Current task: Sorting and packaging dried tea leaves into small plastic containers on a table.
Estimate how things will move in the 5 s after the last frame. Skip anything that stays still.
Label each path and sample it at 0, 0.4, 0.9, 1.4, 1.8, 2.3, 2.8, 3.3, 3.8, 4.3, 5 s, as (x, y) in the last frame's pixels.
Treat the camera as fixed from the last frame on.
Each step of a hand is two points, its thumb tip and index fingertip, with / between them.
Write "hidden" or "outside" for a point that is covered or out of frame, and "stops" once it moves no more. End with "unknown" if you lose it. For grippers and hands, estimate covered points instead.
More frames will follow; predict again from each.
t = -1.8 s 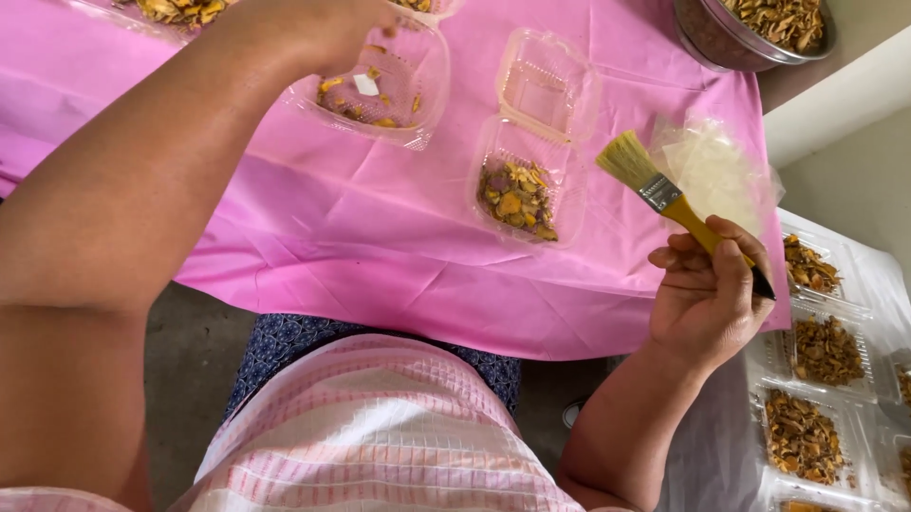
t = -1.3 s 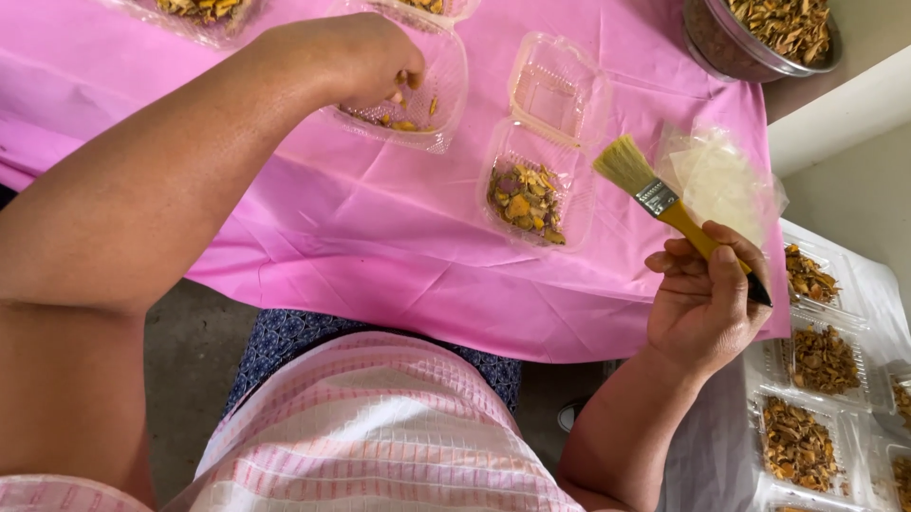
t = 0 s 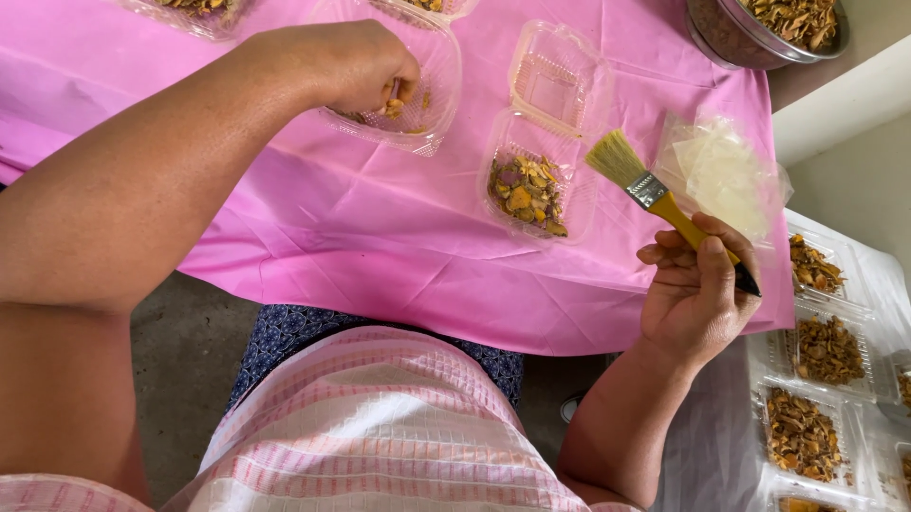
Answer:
yellow-handled paintbrush: (656, 199) (660, 198) (631, 187) (562, 141) (584, 139) (603, 137) (682, 182) (691, 196) (679, 197) (626, 131) (645, 156)
yellow dried slice: (394, 104) (393, 96) (427, 48) (482, 34) (506, 62) (526, 77) hidden hidden hidden hidden hidden
small dried leaf sliver: hidden hidden hidden hidden hidden hidden hidden hidden (400, 73) (495, 74) (557, 102)
left hand: (365, 86)/(400, 113) (363, 101)/(381, 114) (418, 59)/(424, 60) (476, 53)/(484, 40) (500, 71)/(505, 60) (519, 89)/(522, 78) (543, 151)/(540, 167) (375, 51)/(423, 51) (375, 77)/(387, 82) (488, 82)/(492, 72) (553, 104)/(560, 97)
right hand: (710, 242)/(696, 225) (713, 241)/(700, 225) (687, 219)/(675, 201) (624, 151)/(601, 138) (652, 154)/(632, 138) (668, 167)/(651, 148) (733, 216)/(719, 199) (738, 234)/(724, 220) (727, 239)/(713, 222) (664, 190)/(656, 164) (698, 194)/(677, 179)

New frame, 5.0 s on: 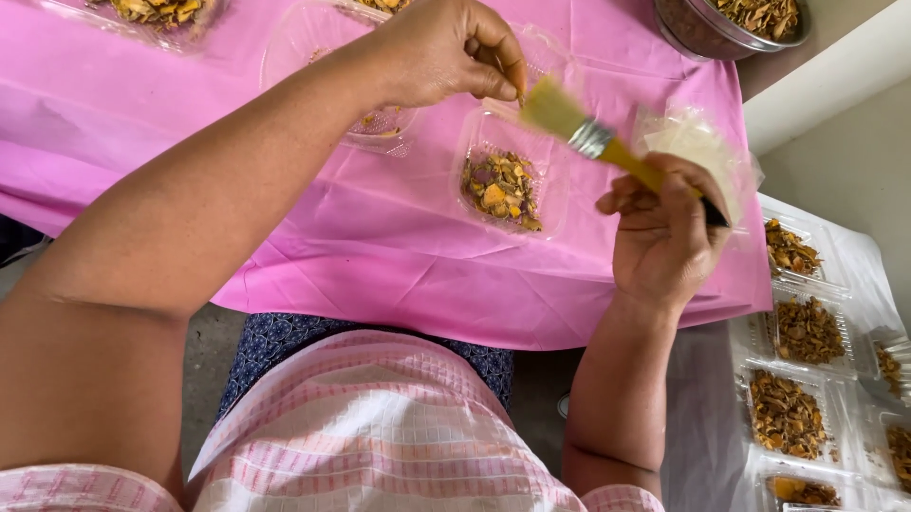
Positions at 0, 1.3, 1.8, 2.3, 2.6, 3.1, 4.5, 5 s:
yellow-handled paintbrush: (608, 148) (690, 193) (690, 192) (687, 199) (689, 198) (668, 195) (665, 159) (660, 174)
thin dried leaf strip: hidden (401, 108) (401, 108) (409, 88) (413, 76) (420, 56) (543, 141) hidden
left hand: (517, 102)/(523, 94) (336, 75)/(352, 87) (363, 98)/(393, 85) (367, 114)/(382, 122) (373, 123)/(381, 121) (400, 62)/(416, 67) (527, 143)/(546, 139) (417, 85)/(450, 97)
right hand: (660, 183)/(640, 169) (741, 234)/(724, 217) (740, 236)/(724, 218) (739, 241)/(723, 224) (740, 242)/(723, 224) (713, 232)/(698, 216) (707, 204)/(699, 184) (705, 222)/(696, 201)

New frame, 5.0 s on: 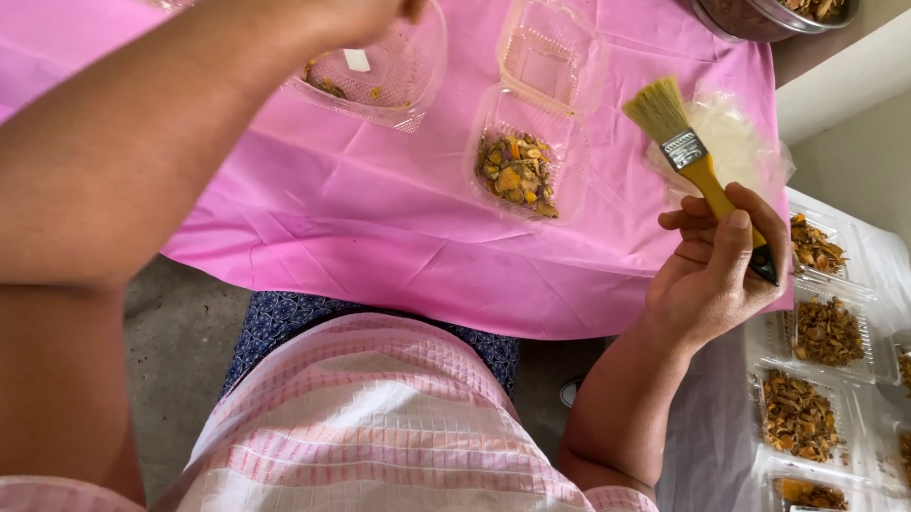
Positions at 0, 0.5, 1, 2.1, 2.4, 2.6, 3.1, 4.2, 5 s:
yellow-handled paintbrush: (692, 162) (677, 170) (674, 169) (674, 178) (669, 183) (659, 178) (638, 175) (659, 91) (676, 150)
pinch of orange dried slices: hidden hidden hidden (401, 97) (399, 90) (414, 56) (409, 31) (536, 72) (543, 137)
left hand: (435, 58)/(469, 73) (348, 59)/(385, 75) (375, 98)/(386, 98) (375, 92)/(407, 118) (375, 81)/(400, 107) (397, 66)/(416, 76) (395, 40)/(408, 15) (514, 60)/outside (540, 121)/(548, 125)
right hand: (738, 215)/(729, 192) (727, 223)/(717, 206) (725, 221)/(714, 200) (723, 227)/(713, 207) (718, 229)/(708, 208) (707, 223)/(695, 204) (686, 219)/(675, 197) (698, 141)/(687, 118) (724, 191)/(711, 167)

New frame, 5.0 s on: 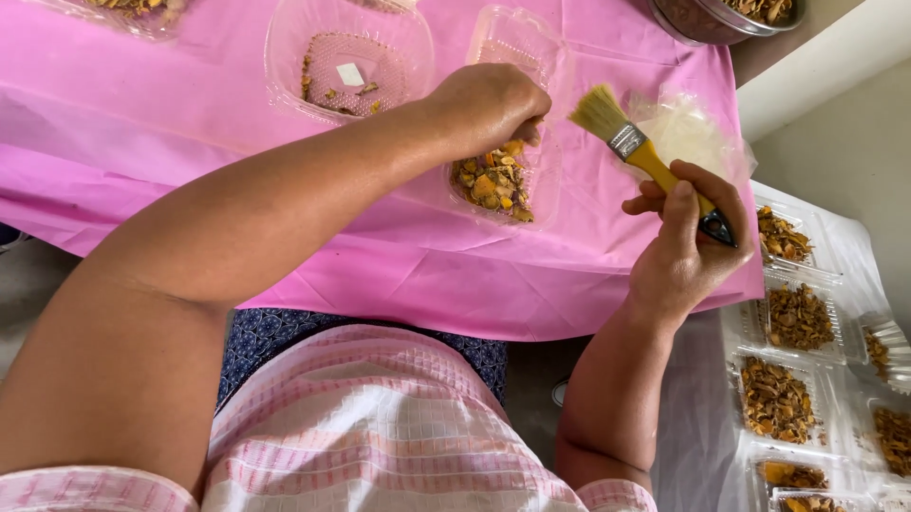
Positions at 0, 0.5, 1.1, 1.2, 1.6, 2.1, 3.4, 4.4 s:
yellow-handled paintbrush: (639, 152) (631, 163) (619, 170) (619, 171) (617, 175) (614, 176) (623, 182) (617, 186)
left hand: (512, 128)/(519, 133) (356, 87)/(361, 86) (354, 94)/(367, 106) (363, 107)/(369, 113) (360, 100)/(369, 106) (312, 74)/(328, 83) (352, 83)/(377, 99) (354, 83)/(366, 101)
right hand: (686, 189)/(673, 167) (678, 197)/(666, 180) (664, 204)/(654, 186) (663, 205)/(653, 187) (660, 208)/(650, 189) (658, 209)/(647, 192) (667, 215)/(658, 197) (661, 219)/(651, 201)

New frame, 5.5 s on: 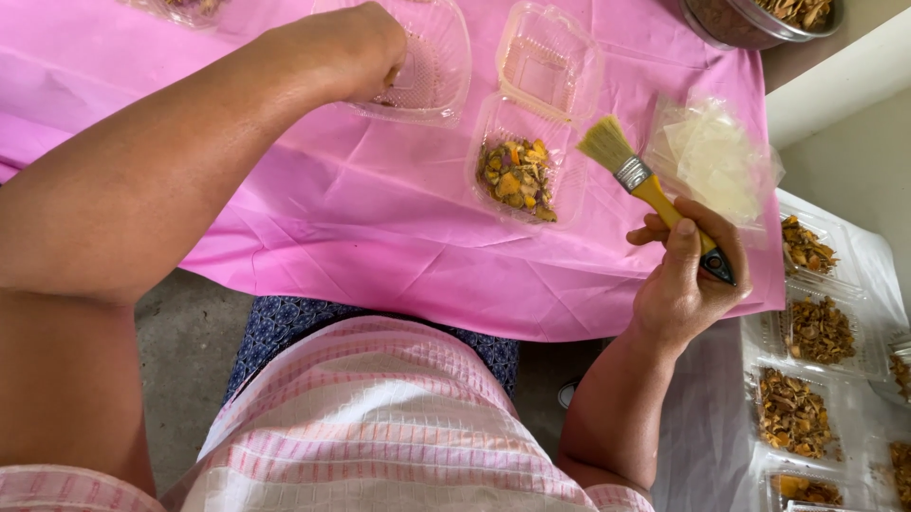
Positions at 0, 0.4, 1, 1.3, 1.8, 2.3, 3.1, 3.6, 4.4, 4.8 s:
yellow-handled paintbrush: (645, 186) (607, 130) (663, 149) (670, 137) (567, 106) (565, 61) (638, 27) (639, 14) outside outside
left hand: (354, 78)/(365, 90) (504, 70)/(509, 71) (541, 161)/(536, 168) (545, 154)/(523, 167) (471, 181)/(474, 160) (369, 118)/(421, 96) outside (351, 91)/(354, 84) outside outside
right hand: (685, 222)/(676, 203) (657, 185)/(646, 163) (709, 190)/(705, 171) (693, 178)/(694, 159) (564, 152)/(559, 128) (564, 108)/(555, 89) (632, 79)/(622, 52) (633, 74)/(625, 52) (666, 17)/outside outside

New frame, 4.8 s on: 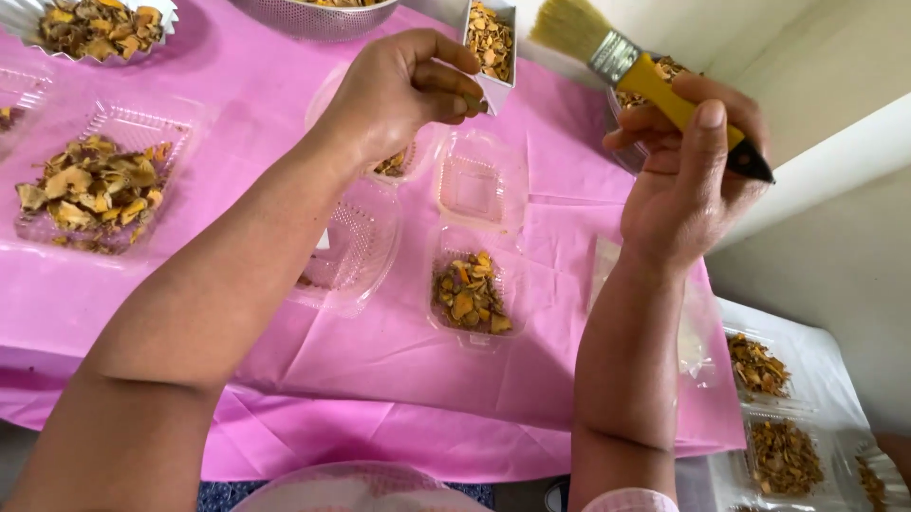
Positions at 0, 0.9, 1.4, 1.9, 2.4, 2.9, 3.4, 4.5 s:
yellow-handled paintbrush: (635, 74) (590, 101) (517, 101) (499, 98) (512, 132) (548, 144) (397, 184) (440, 192)
dark greenish dried piece: (478, 105) (482, 118) (501, 152) (503, 157) (460, 188) (421, 217) (384, 244) (333, 276)
brown dried slice: hidden (460, 97) (491, 132) (500, 142) (489, 129) hidden hidden (345, 208)
left hand: (473, 107)/(478, 77) (471, 126)/(489, 78) (488, 153)/(527, 104) (495, 154)/(529, 129) (499, 149)/(520, 124) (270, 179)/(304, 180) (243, 269)/(290, 260) (334, 224)/(345, 222)
right hand: (708, 120)/(678, 103) (636, 122)/(626, 116) (502, 165)/(515, 142) (515, 161)/(526, 137) (530, 157)/(538, 138) (538, 204)/(557, 181) (391, 248)/(393, 231) (446, 242)/(441, 214)

